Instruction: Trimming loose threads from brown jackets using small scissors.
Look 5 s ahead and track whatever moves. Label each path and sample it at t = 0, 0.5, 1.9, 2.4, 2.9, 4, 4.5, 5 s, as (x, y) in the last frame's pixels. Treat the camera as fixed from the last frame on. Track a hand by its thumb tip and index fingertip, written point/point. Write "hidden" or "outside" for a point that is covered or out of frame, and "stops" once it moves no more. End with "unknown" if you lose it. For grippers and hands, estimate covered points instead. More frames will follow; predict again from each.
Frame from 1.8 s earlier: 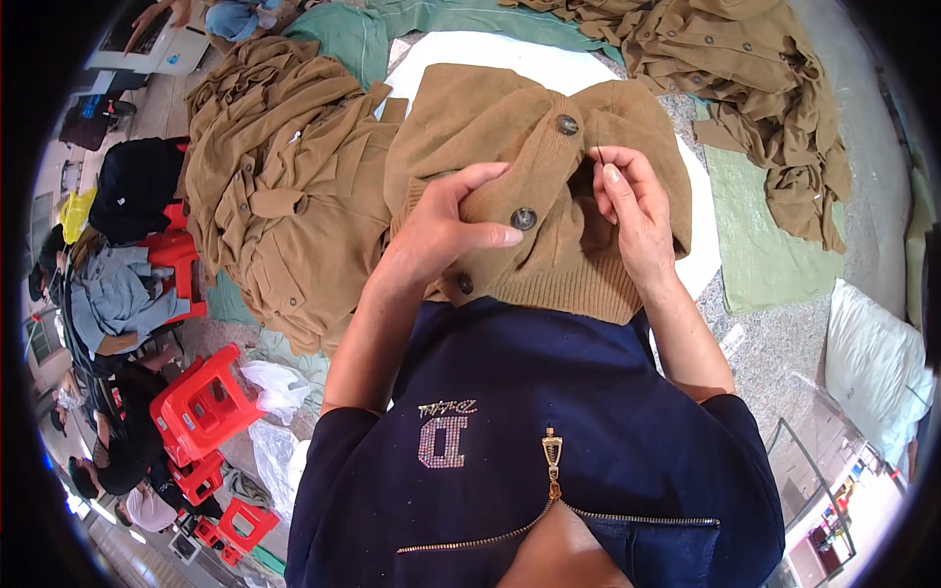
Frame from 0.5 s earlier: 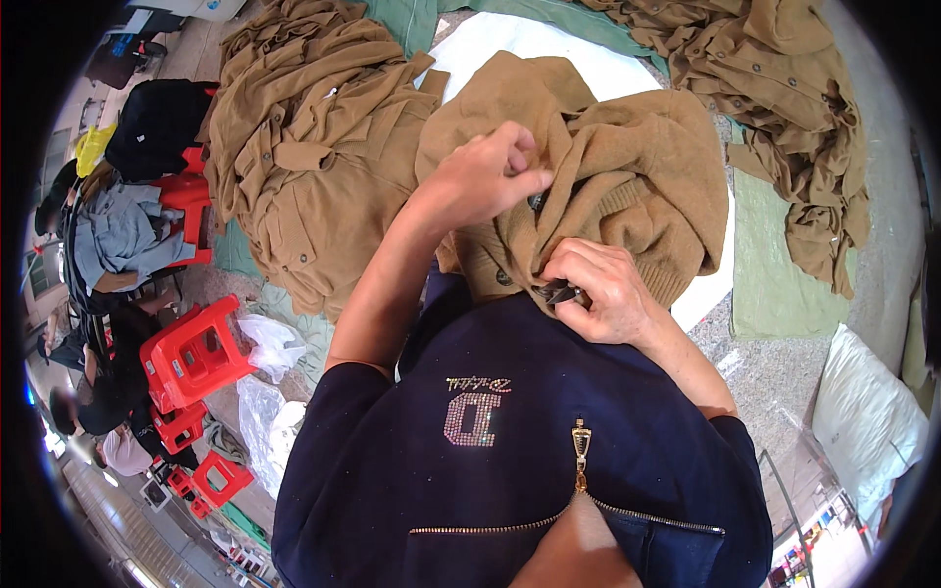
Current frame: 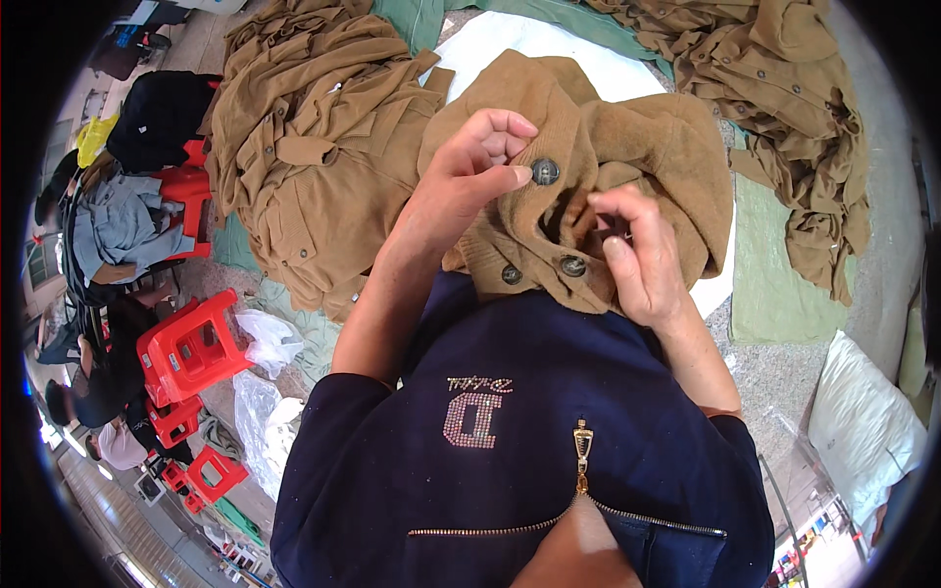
small black thread scissors: (615, 228) (567, 178) hidden outside hidden hidden (420, 152) hidden
brown buttoned knit jacket: (581, 184) (573, 181) (587, 185) (613, 74) hidden hidden hidden hidden
brown buttoned knit jacket: hidden hidden hidden hidden (353, 210) (321, 232) (339, 212) (357, 125)
left hand: (529, 177)/(532, 136) (537, 174)/(539, 130) (467, 199)/(475, 193) (416, 181)/(416, 182) (429, 208)/(421, 208) (413, 227)/(401, 236) (449, 225)/(439, 232) (370, 145)/(314, 147)
right hand: (600, 242)/(598, 205) (584, 198)/(586, 177) (538, 240)/(521, 198) unknown

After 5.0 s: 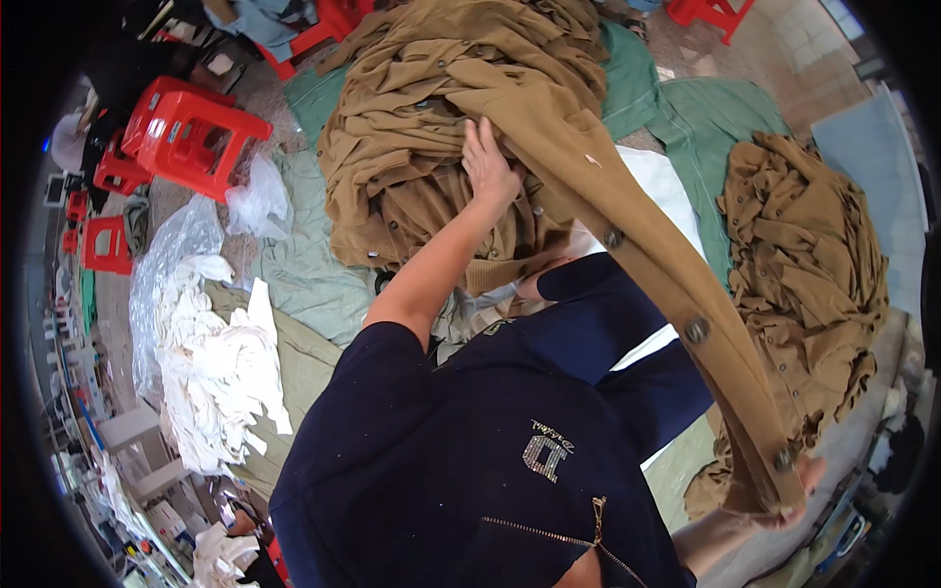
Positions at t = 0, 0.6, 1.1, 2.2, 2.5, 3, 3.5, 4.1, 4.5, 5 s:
small black thread scissors: hidden hidden hidden (673, 413) (671, 399) (673, 393) (676, 451) (665, 430) (673, 445) (661, 449)
brown buttoned knit jacket: (595, 191) (722, 248) (771, 347) (675, 339) (668, 326) (665, 327) (681, 356) (676, 346) stops
left hand: (517, 164)/(484, 119) (579, 8)/(593, 3) unknown
right hand: (789, 498)/(792, 486) (802, 542)/(811, 526) (777, 568)/(787, 555) (665, 423)/(678, 422) (659, 410)/(674, 414) (664, 406)/(674, 407) (672, 453)/(674, 446) (660, 438)/(665, 437) (668, 450)/(668, 440) (654, 439)/(657, 431)

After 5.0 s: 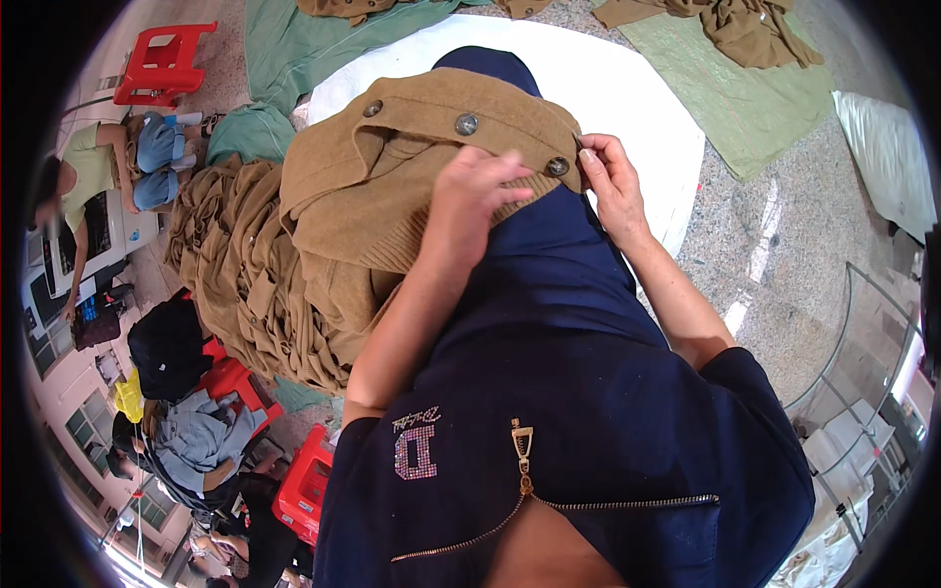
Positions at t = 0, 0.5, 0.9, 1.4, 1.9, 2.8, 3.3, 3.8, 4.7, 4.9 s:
small black thread scissors: (598, 146) (591, 175) (567, 174) (593, 158) (576, 171) (415, 71) (463, 34) (505, 4) (459, 60) (483, 26)
brown buttoned knit jacket: (404, 173) (406, 176) (407, 170) (417, 159) (411, 158) (405, 197) (420, 173) (403, 185) (401, 184) (393, 190)
left hand: (502, 150)/(507, 155) (538, 153)/(540, 167) (528, 157)/(536, 171) (428, 119)/(433, 107) (481, 138)/(477, 135) (324, 251)/(320, 246) (369, 227)/(380, 213) (324, 264)/(337, 245) (350, 267)/(356, 254) (304, 282)/(309, 262)
right hand: (582, 154)/(576, 144) (591, 184)/(598, 165) (573, 187)/(580, 170) (592, 170)/(589, 157) (583, 183)/(585, 166) (418, 80)/(412, 61) (453, 42)/(447, 31) (515, 10)/outside (453, 69)/(458, 61) (480, 72)/(477, 61)

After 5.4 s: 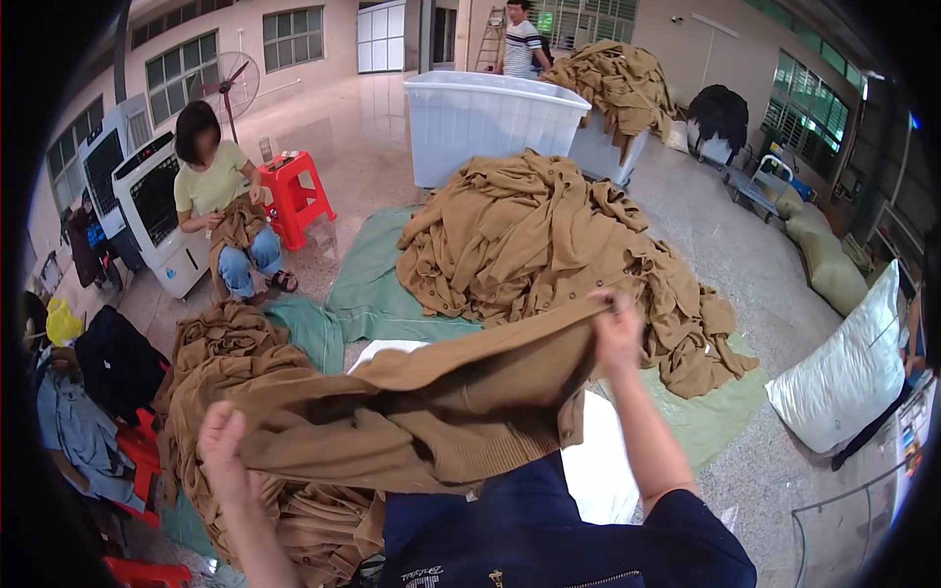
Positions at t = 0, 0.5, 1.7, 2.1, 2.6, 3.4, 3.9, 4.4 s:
small black thread scissors: (609, 303) (697, 246) hidden (671, 295) (605, 342) (426, 441) (439, 444) (474, 432)
brown buttoned knit jacket: (434, 412) (470, 493) (427, 447) (461, 442) (421, 451) (456, 425) (465, 440) (441, 444)
left hand: (236, 416)/(235, 404) (285, 363)/(284, 359) (325, 373)/(330, 370) (310, 443)/(311, 444) (390, 397)/(396, 390) (414, 453)/(409, 435) (419, 461)/(410, 444) (374, 458)/(371, 451)
right hand: (602, 317)/(595, 299) (677, 262)/(663, 242) (509, 300)/(502, 298) (647, 302)/(650, 291) (489, 442)/(480, 439) (416, 447)/(410, 422) (428, 451)/(431, 445) (477, 435)/(468, 428)

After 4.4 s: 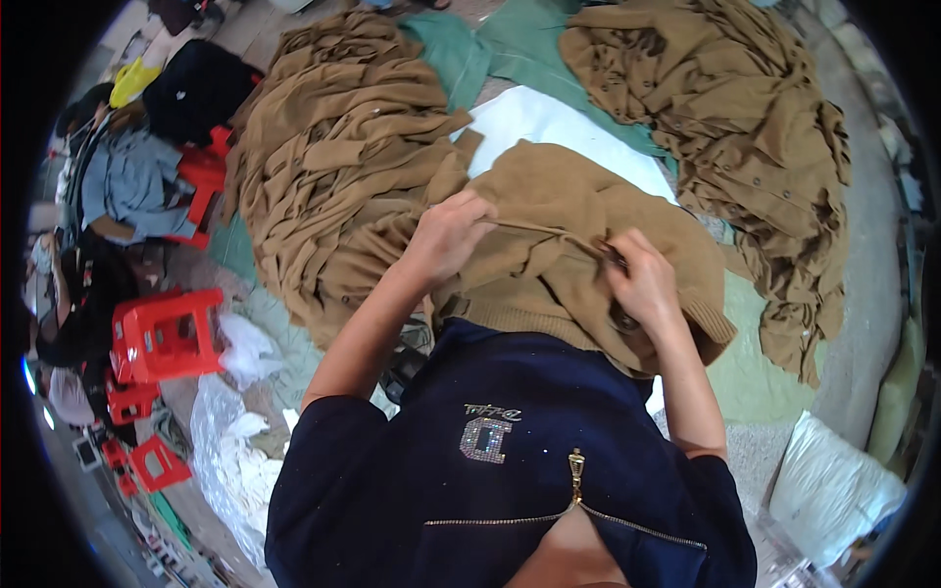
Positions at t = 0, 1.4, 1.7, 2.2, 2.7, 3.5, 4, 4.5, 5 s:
small black thread scissors: (615, 257) (585, 275) (586, 295) (600, 287) (626, 281) (582, 315) (587, 281) (602, 287) (575, 292)
brown buttoned knit jacket: (573, 250) (588, 246) (591, 241) (590, 245) (576, 259) (595, 248) stops
left hand: (488, 228)/(488, 218) (555, 271)/(554, 243) (548, 275)/(545, 246) (551, 263)/(550, 254) (447, 233)/(451, 225) (570, 268)/(567, 248) (552, 277)/(551, 248) (551, 288)/(561, 262) (545, 268)/(545, 257)
right hand: (616, 263)/(611, 249) (568, 269)/(575, 251) (571, 271)/(582, 267) (577, 266)/(590, 263) (618, 280)/(619, 268) (586, 287)/(585, 275) (549, 279)/(579, 268) (592, 269)/(599, 267) (573, 264)/(584, 272)

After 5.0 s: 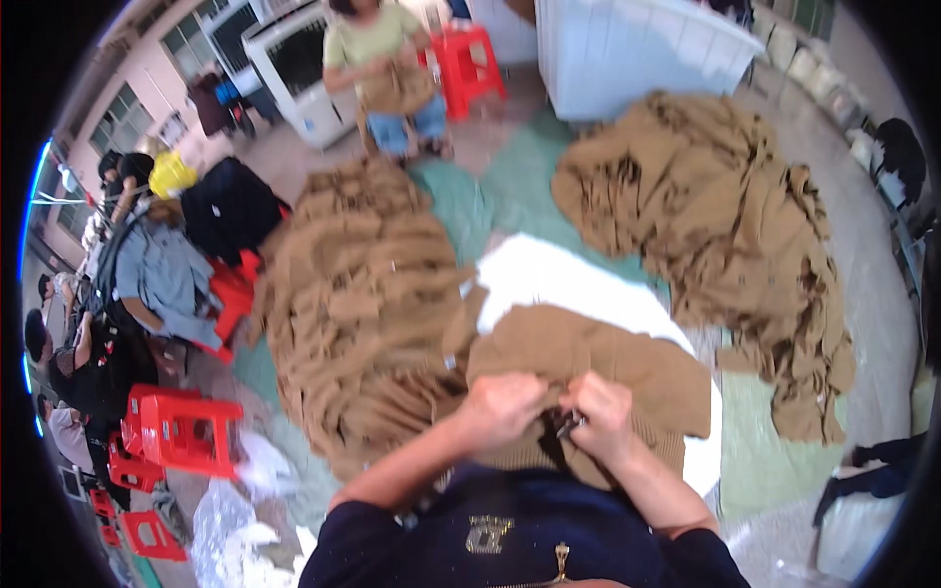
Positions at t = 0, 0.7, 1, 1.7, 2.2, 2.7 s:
small black thread scissors: (568, 423) (620, 397) (605, 425) (565, 399) (548, 395) (548, 383)
brown buttoned knit jacket: (585, 382) (579, 396) (576, 400) (604, 391) (621, 384) (627, 381)
left hand: (541, 405)/(540, 396) (468, 391)/(459, 393) (525, 360)/(535, 348) (542, 406)/(537, 393) (523, 388)/(525, 389) (520, 378)/(517, 368)
right hand: (564, 399)/(574, 405) (611, 406)/(616, 392) (593, 395)/(583, 380) (536, 399)/(556, 382) (540, 388)/(557, 386) (535, 384)/(551, 375)

